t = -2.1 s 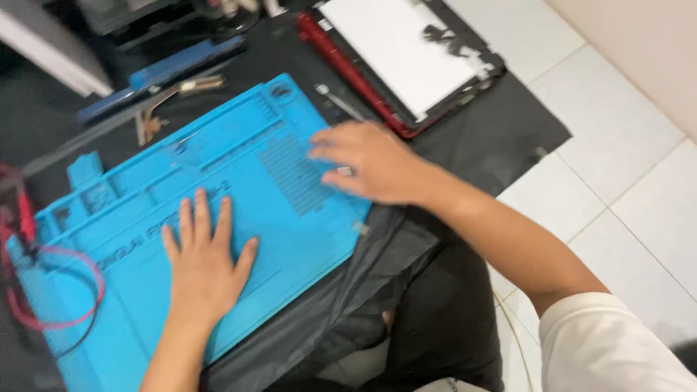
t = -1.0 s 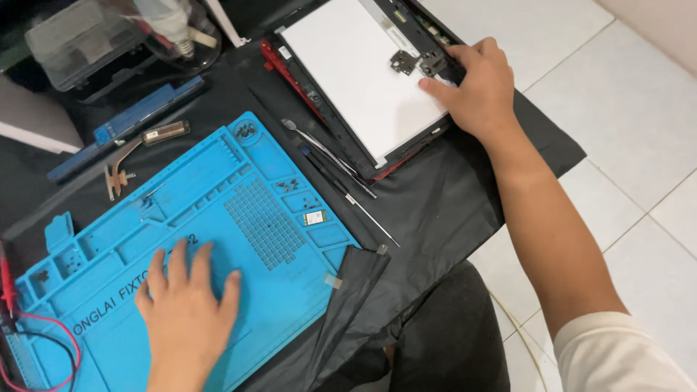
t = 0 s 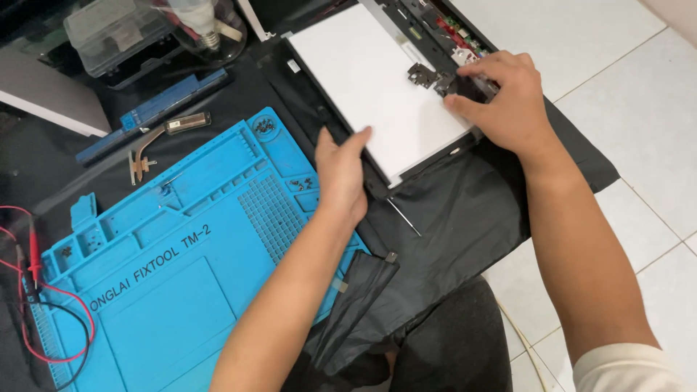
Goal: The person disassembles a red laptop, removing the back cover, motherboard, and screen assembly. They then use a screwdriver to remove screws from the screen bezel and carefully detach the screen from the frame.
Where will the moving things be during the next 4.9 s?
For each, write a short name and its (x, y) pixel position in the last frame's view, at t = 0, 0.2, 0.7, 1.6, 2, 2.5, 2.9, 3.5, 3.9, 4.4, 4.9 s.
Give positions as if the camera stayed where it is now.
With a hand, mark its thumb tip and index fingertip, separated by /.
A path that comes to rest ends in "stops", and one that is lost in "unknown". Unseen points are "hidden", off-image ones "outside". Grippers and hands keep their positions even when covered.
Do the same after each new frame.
white-backed LCD panel: (379, 89) (376, 92) (336, 114) (322, 138) (323, 133) (318, 133) (327, 117) (319, 126) (327, 133) (319, 146) (256, 209)
black screen bezel: (376, 94) (373, 97) (336, 120) (324, 140) (323, 136) (324, 137) (333, 139) (325, 147) (320, 152) (302, 168) (245, 225)
dark metal hinge: (444, 85) (444, 87) (399, 101) (377, 136) (376, 132) (346, 139) (344, 156) (321, 181) (335, 190) (311, 210) (245, 272)
dark metal hinge: (421, 75) (421, 78) (375, 92) (359, 124) (360, 119) (354, 114) (351, 96) (360, 72) stops
left hand: (365, 128)/(348, 114) (372, 132)/(358, 117) (320, 165)/(313, 147) (306, 185)/(300, 168) (296, 185)/(294, 161) (313, 186)/(320, 165) (320, 185)/(328, 163) (293, 180)/(296, 150) (315, 191)/(296, 158) (282, 209)/(267, 173) (219, 274)/(209, 237)
right hand: (451, 105)/(462, 77) (450, 107)/(462, 79) (491, 69)/(491, 65) (465, 106)/(480, 75) (452, 103)/(460, 71) (356, 242)/(339, 168) (366, 212)/(346, 177) (350, 225)/(333, 200) (378, 134)/(390, 102) (363, 161)/(373, 115) (375, 153)/(383, 112)

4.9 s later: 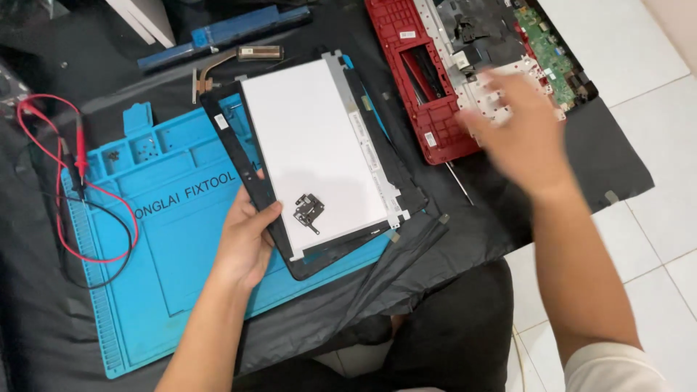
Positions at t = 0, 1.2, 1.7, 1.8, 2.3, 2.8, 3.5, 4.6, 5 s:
white-backed LCD panel: (318, 155) (324, 151) (311, 153) (304, 162) (304, 162) (304, 162) (304, 162) hidden hidden
black screen bezel: (314, 166) (316, 165) (297, 168) (299, 167) hidden hidden hidden hidden hidden
red palmrest with metal keyboard plate: (463, 60) (481, 60) (420, 100) (351, 132) (301, 163) (305, 163) (314, 167) (337, 162) (330, 161)
black laptop base with green motherboard and battery: (512, 46) (512, 46) (512, 46) (512, 46) (512, 46) (512, 46) (499, 61) (308, 182) (293, 173)
dark metal hinge: (466, 33) (478, 39) (399, 76) (381, 84) (279, 131) (281, 133) (287, 137) hidden hidden
left hand: (281, 207)/(274, 170) (279, 202)/(242, 164) (268, 204)/(241, 165) (266, 202)/(253, 165) (257, 196)/(246, 166) (247, 200)/(220, 169) (255, 201)/(225, 165) (236, 185)/(246, 166) (229, 185)/(230, 171)
right hand: (464, 120)/(486, 81) (554, 96)/(571, 73) (505, 126)/(495, 102) (454, 145)/(445, 122) (517, 106)/(519, 73) (593, 64)/(598, 62) (590, 65)/(579, 79) (404, 161)/(397, 158) (486, 91)/(490, 76)

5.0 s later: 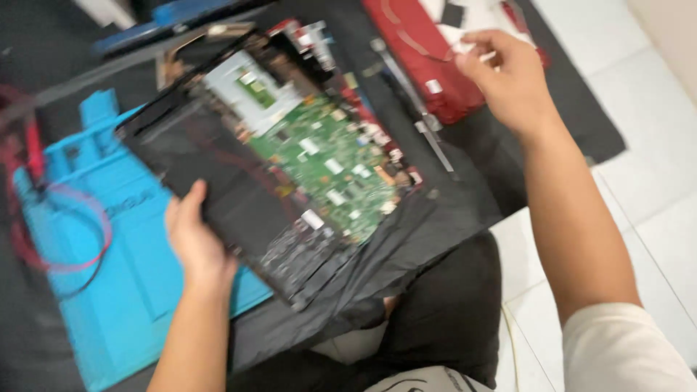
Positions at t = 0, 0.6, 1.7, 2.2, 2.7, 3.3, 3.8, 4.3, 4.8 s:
red palmrest with metal keyboard plate: (305, 152) (283, 150) (298, 146) (299, 156) hidden hidden hidden hidden hidden
black laptop base with green motherboard and battery: (267, 169) (234, 174) (261, 171) (277, 176) (286, 166) (299, 150) (309, 149) (327, 151) (334, 161)
red screen back cover with cables: (452, 33) (452, 33) (432, 31) (458, 7) (266, 187) (151, 266) (154, 269) (159, 277) (154, 287)
left hand: (198, 187)/(198, 172) (180, 199)/(184, 185) (201, 179)/(201, 153) (204, 193)/(181, 162) (253, 180)/(263, 160) (206, 212)/(236, 187) (253, 175)/(167, 180) (286, 182)/(253, 159) (294, 201)/(262, 174)
right hand: (456, 66)/(459, 51) (493, 66)/(538, 24) (473, 65)/(505, 64) (558, 8)/outside (411, 186)/(394, 142) (309, 179)/(298, 152) (370, 134)/(381, 97) (383, 132)/(398, 99) (395, 130)/(386, 103)

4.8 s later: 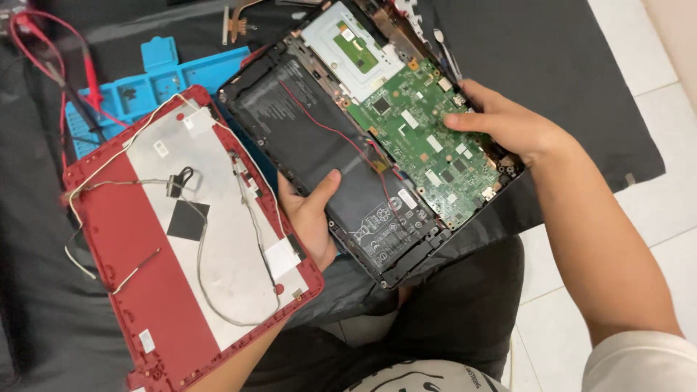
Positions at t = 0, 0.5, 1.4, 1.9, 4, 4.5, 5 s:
red palmrest with metal keyboard plate: hidden (391, 132) hidden hidden (540, 14) (537, 25) (533, 37)
black laptop base with green motherboard and battery: (372, 144) (379, 142) (556, 81) (535, 51) (427, 122) (429, 128) (410, 127)
red screen back cover with cables: (191, 240) (181, 230) (147, 217) (142, 204) (189, 211) stops
left hand: (337, 176)/(304, 143) (346, 189)/(334, 152) (293, 200)/(295, 153) (296, 209)/(299, 157) (409, 190)/(395, 160) (409, 180)/(397, 151) (392, 175)/(384, 151)
right hand: (447, 121)/(436, 93) (468, 153)/(445, 106) (646, 116)/(630, 76) (630, 43)/(619, 37) (596, 59)/(638, 31) unknown

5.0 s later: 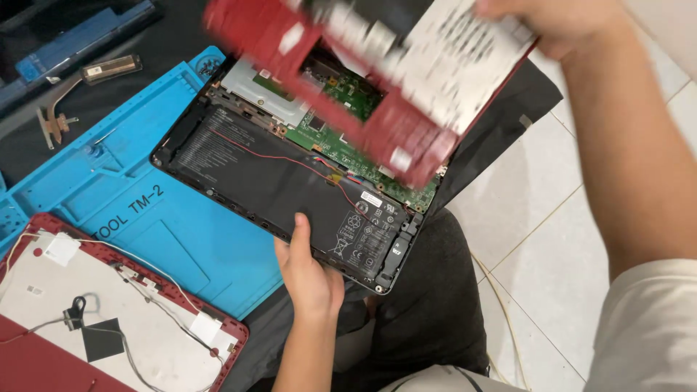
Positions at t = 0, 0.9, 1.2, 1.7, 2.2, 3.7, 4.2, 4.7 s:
white-backed LCD panel: (389, 32) (389, 32) (389, 32) (389, 32) hidden (399, 54) hidden hidden
red palmrest with metal keyboard plate: (387, 44) (318, 184) (207, 215) (237, 249) (291, 249) (268, 251) (265, 254) (272, 246)
black laptop base with green motherboard and battery: (305, 163) (311, 200) (205, 231) (232, 266) (295, 260) (265, 262) (262, 266) (269, 258)
dark metal hinge: hidden (389, 79) (381, 65) (300, 101) (140, 186) (106, 307) stops
dark metal hinge: hidden (245, 153) (160, 213) (181, 227) (239, 221) (231, 222) stops
left hand: (302, 217)/(291, 193) (313, 278)/(283, 238) (252, 338)/(201, 314) (257, 337)/(220, 314) (305, 326)/(287, 299) (279, 331)/(256, 306) (276, 329)/(258, 302) (280, 321)/(264, 299)
right hand: (467, 27)/(454, 6) (395, 94)/(377, 67) (381, 76)/(378, 56) (300, 102)/(298, 88) (138, 183)/(122, 165) (420, 56)/(438, 22) unknown

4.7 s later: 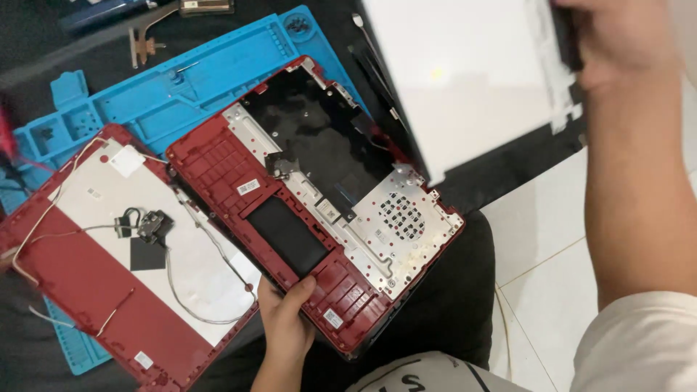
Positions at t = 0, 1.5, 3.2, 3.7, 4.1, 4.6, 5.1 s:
white-backed LCD panel: hidden (80, 151) (109, 137) stops
black screen bezel: (482, 33) (482, 33) hidden (620, 106) (581, 73) (395, 10) (298, 36)
red palmrest with metal keyboard plate: (316, 205) (374, 219) (478, 84) (501, 73) (491, 81) stops
black laptop base with green motherboard and battery: (310, 216) (371, 231) (475, 96) (497, 84) (489, 90) stops
dark metal hinge: (281, 166) hidden (456, 45) (476, 21) (466, 34) (463, 36) (460, 38)
left hand: (308, 280)/(295, 255) (333, 278)/(333, 238) (447, 137)/(442, 105) (469, 97)/(416, 67) (465, 79)/(423, 46) (391, 261)/(363, 209) (391, 277)/(373, 232)

